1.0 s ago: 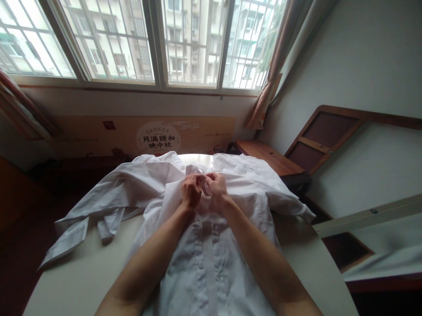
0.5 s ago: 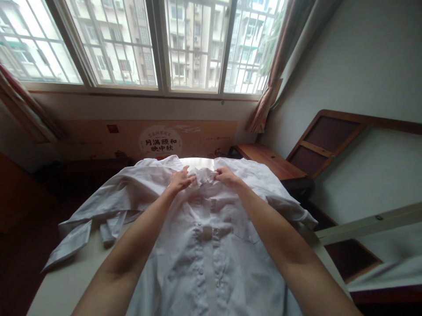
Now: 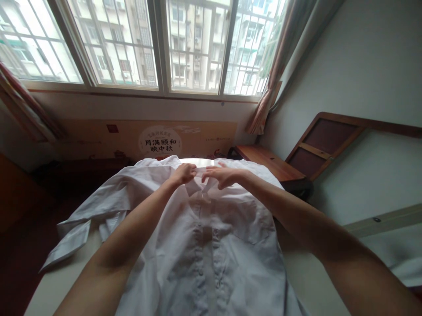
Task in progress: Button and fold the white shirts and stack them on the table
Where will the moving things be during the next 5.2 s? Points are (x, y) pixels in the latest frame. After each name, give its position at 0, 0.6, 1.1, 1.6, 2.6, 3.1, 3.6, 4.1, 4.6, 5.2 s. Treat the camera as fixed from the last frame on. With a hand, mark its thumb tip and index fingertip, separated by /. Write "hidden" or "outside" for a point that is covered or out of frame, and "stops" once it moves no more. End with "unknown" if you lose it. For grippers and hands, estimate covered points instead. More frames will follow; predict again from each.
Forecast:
left hand: (194, 174)/(195, 176) (191, 163)/(191, 166) (189, 159)/(190, 161) (187, 161)/(187, 162) (223, 182)/(219, 178) (224, 168)/(216, 173) (215, 154)/(216, 159) (198, 161)/(195, 159) (193, 175)/(194, 167) (196, 198)/(195, 196)
right hand: (221, 186)/(205, 184) (227, 165)/(225, 165) (228, 174)/(229, 174) (221, 173)/(223, 170) (222, 163)/(228, 160) (224, 165)/(228, 161) (220, 169)/(220, 169) (228, 163)/(225, 162) (210, 176)/(209, 165) (200, 200)/(205, 196)

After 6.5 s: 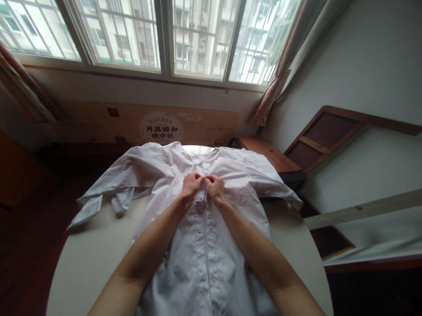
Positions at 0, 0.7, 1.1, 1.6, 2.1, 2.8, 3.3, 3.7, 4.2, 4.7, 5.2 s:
left hand: (202, 178)/(202, 180) (204, 176)/(204, 180) (203, 177)/(203, 179) (203, 176)/(204, 178) (201, 179)/(203, 180) (202, 204)/(202, 203) (201, 200)/(201, 203) (201, 198)/(201, 200) (201, 196)/(201, 200) (200, 196)/(200, 198) (199, 197)/(199, 195)
right hand: (205, 179)/(203, 178) (204, 179)/(203, 180) (203, 178)/(203, 180) (205, 175)/(204, 176) (205, 177)/(204, 179) (208, 200)/(207, 201) unknown

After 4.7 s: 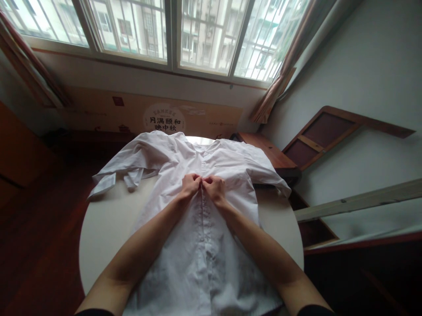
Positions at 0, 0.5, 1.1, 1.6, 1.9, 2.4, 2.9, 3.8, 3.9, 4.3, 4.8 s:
white button-up shirt: (202, 201) (202, 200) (203, 200) (203, 201) (205, 193) stops
left hand: (201, 179)/(202, 181) (200, 179)/(201, 178) (198, 176)/(197, 176) (199, 223)/(199, 201) (203, 211)/(200, 192) (201, 198)/(205, 200) (203, 194)/(202, 196) (205, 192)/(202, 195) (205, 192)/(203, 195) (207, 191)/(203, 197) (203, 190)/(204, 194)
right hand: (203, 181)/(203, 182) (206, 179)/(204, 180) (210, 179)/(210, 178) (205, 224)/(203, 203) (207, 205)/(206, 193) (205, 194)/(206, 196) (209, 194)/(208, 196) (207, 193)/(204, 194) stops

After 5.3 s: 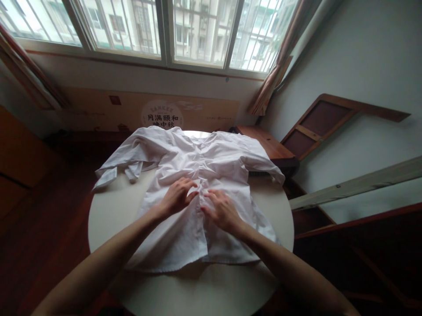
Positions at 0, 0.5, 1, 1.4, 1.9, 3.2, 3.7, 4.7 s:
left hand: (197, 193)/(198, 188) (197, 229)/(195, 211) (198, 213)/(199, 214) (202, 215)/(201, 216) (203, 214)/(202, 219) (206, 212)/(201, 220) (200, 217)/(201, 215) (148, 137)/(140, 137)
right hand: (203, 206)/(203, 195) (208, 224)/(211, 219) (207, 215)/(207, 213) (212, 209)/(214, 215) (209, 215)/(209, 220) (206, 218)/(205, 226) (208, 215)/(209, 219) (240, 148)/(244, 148)

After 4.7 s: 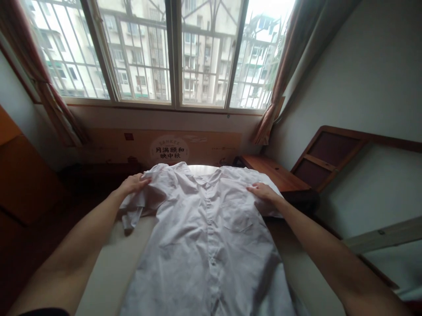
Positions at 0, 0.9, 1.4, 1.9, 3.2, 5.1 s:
white button-up shirt: (210, 233) (215, 230) (214, 233) (212, 234) (213, 234) (204, 239)
right hand: (249, 187)/(253, 187) (247, 178)/(247, 177) (206, 189)/(203, 191) unknown

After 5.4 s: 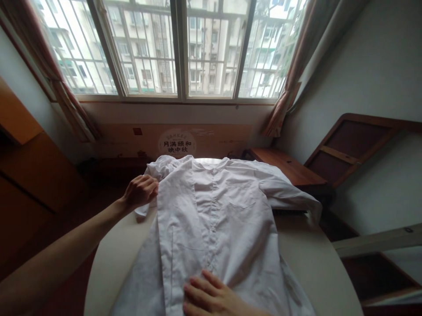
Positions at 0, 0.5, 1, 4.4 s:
left hand: (159, 190)/(162, 188) (192, 207)/(194, 194) (213, 252)/(222, 232) unknown
right hand: outside/(186, 306) (262, 240)/(249, 224) (306, 177)/(308, 176) outside/(135, 302)

